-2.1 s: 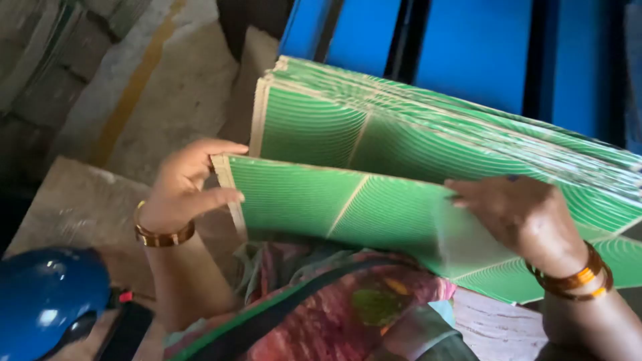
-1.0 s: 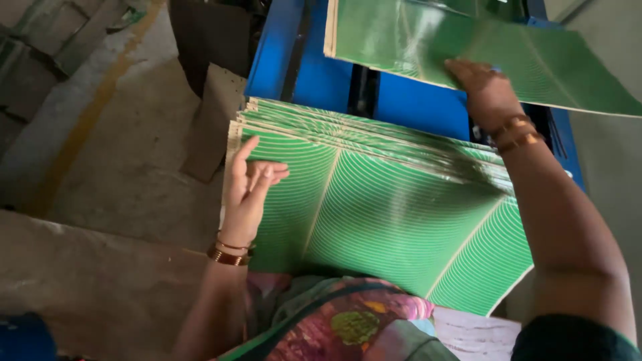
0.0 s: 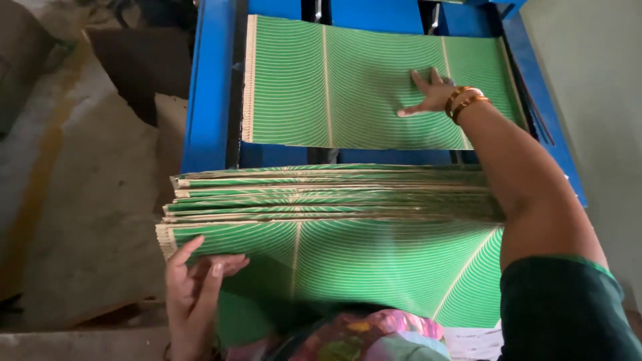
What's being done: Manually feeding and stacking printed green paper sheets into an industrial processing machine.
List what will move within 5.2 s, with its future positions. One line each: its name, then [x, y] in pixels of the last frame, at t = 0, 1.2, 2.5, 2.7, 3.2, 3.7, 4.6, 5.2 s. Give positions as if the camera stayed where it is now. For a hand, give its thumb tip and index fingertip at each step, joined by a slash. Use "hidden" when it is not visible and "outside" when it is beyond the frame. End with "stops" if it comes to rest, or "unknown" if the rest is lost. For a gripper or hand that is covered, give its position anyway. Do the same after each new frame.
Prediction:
green printed paper sheet: [381, 88] [396, 74] hidden hidden hidden hidden hidden hidden
green printed paper sheet: [366, 271] [366, 271] [392, 308] [394, 295] [414, 225] [464, 73] [398, 78] [402, 82]
left hand: [217, 264]/[204, 235] [227, 271]/[209, 239] [199, 288]/[188, 258] [236, 318]/[245, 304] [203, 263]/[210, 236] [233, 263]/[251, 245] [217, 257]/[233, 245] [231, 228]/[236, 209]
right hand: [400, 116]/[412, 74] [361, 111]/[377, 72] [466, 290]/[479, 276] [497, 285]/[506, 270] [439, 289]/[409, 280] [507, 109]/[480, 99] [399, 129]/[395, 85] [396, 161]/[374, 110]

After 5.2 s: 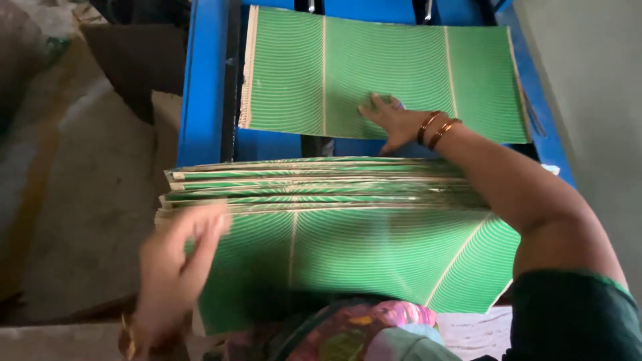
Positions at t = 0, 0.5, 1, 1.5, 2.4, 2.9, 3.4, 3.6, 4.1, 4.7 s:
green printed paper sheet: [384, 78] [391, 73] [385, 75] [387, 92] stops
green printed paper sheet: [366, 259] [366, 259] [366, 259] [366, 259] [382, 286] [371, 212] [406, 219] [427, 166] [381, 71] [396, 102]
left hand: [217, 226]/[221, 207] [274, 143]/[270, 123] [278, 140]/[271, 122] [237, 204]/[215, 162] [189, 298]/[171, 279] [168, 284]/[177, 262] [172, 244]/[212, 219] [164, 253]/[209, 227] [248, 142]/[224, 112] [261, 144]/[268, 119]
right hand: [383, 155]/[359, 106] [434, 92]/[455, 74] [439, 112]/[444, 83] [508, 210]/[501, 160] [522, 268]/[537, 248] [448, 307]/[464, 266] [456, 261]/[443, 249] [496, 200]/[491, 194] [432, 94]/[410, 83] [435, 154]/[403, 128]

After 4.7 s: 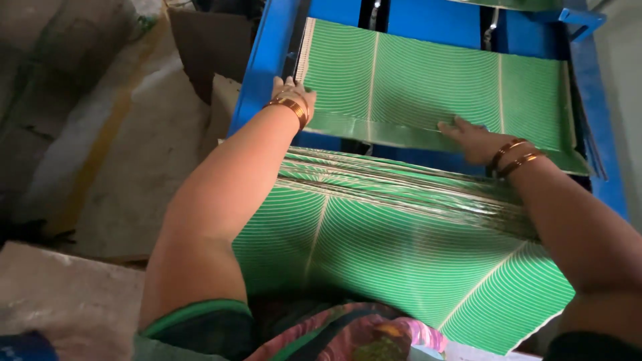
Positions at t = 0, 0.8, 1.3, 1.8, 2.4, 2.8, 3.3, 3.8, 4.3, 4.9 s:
green printed paper sheet: [436, 95] [430, 88] [414, 86] [414, 86] [414, 86] [414, 86] [414, 86] [414, 86] [414, 86] hidden
green printed paper sheet: [396, 263] [396, 263] [396, 263] [396, 263] [374, 251] [371, 289] [400, 217] [415, 181] [447, 38] [435, 61]
left hand: [299, 115]/[310, 93] [304, 123]/[302, 94] [307, 103]/[305, 63] [229, 196]/[216, 170] [149, 236]/[197, 217] [178, 197]/[218, 181] [213, 207]/[220, 201] [221, 187]/[212, 153] [238, 185]/[203, 145] [317, 66]/[323, 48]
right hand: [467, 155]/[439, 125] [479, 150]/[498, 107] [487, 162]/[486, 112] [428, 245]/[437, 210] [474, 266]/[480, 248] [477, 298]/[475, 262] [434, 280]/[444, 232] [438, 234]/[429, 218] [501, 64]/[484, 55] [458, 103]/[433, 85]

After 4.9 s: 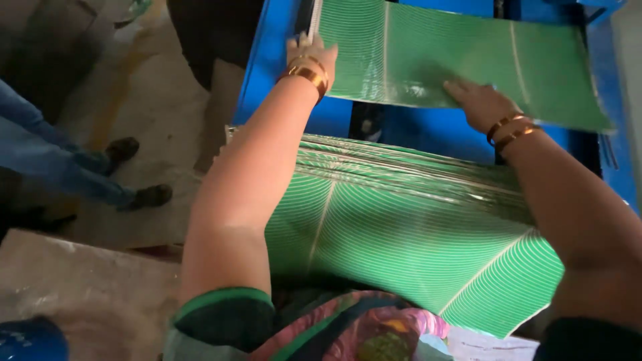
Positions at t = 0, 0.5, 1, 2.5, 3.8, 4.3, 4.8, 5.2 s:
green printed paper sheet: [451, 60] [446, 76] [452, 80] [479, 67] [479, 67] outside outside [396, 0]
green printed paper sheet: [391, 251] [391, 251] [391, 251] [386, 257] [418, 236] [404, 225] [393, 217] [402, 220]
left hand: [324, 63]/[331, 43] [322, 111]/[326, 64] [323, 111]/[318, 85] [230, 242]/[229, 218] [278, 209]/[263, 211] unknown
right hand: [472, 104]/[446, 84] [515, 129]/[545, 97] [514, 136]/[540, 105] [490, 257]/[501, 242] [439, 33]/outside outside [373, 19]/[374, 19] [384, 88]/[383, 82]

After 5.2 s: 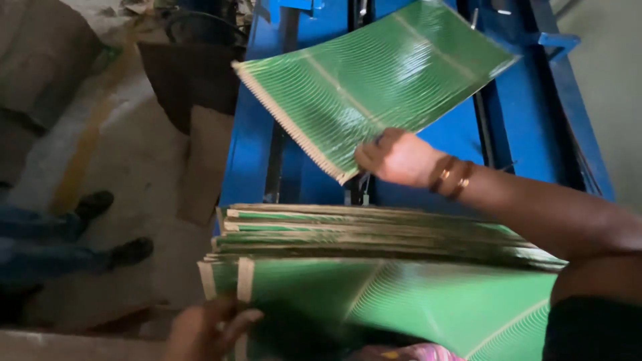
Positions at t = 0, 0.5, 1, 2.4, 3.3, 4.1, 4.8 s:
green printed paper sheet: [381, 85] [379, 123] [423, 122] [429, 87] [437, 12] stops
green printed paper sheet: [411, 306] [441, 333] [441, 333] [441, 333] [441, 333] [436, 329] [418, 307]
left hand: [245, 314]/[239, 301] [300, 179]/[266, 144] [304, 149]/[317, 80] [315, 79]/[305, 66] [371, 149]/[354, 131] [313, 297]/[288, 261] [235, 318]/[230, 292]
right hand: [375, 164]/[374, 159] [435, 139]/[417, 124] [482, 161]/[485, 111] [511, 152]/[524, 121] [537, 290]/[515, 220] [512, 350]/[536, 318] outside/[477, 352]

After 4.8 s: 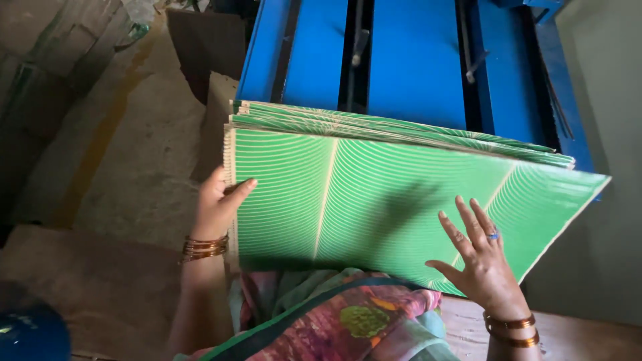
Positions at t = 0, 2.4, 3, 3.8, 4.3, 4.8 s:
green printed paper sheet: [401, 211] hidden [402, 224] [453, 196] [446, 192] [490, 66]
right hand: [428, 266]/[439, 215] [383, 20]/[389, 21] [472, 224]/[481, 180] [491, 256]/[477, 232] [494, 248]/[478, 230] [567, 123]/[557, 113]

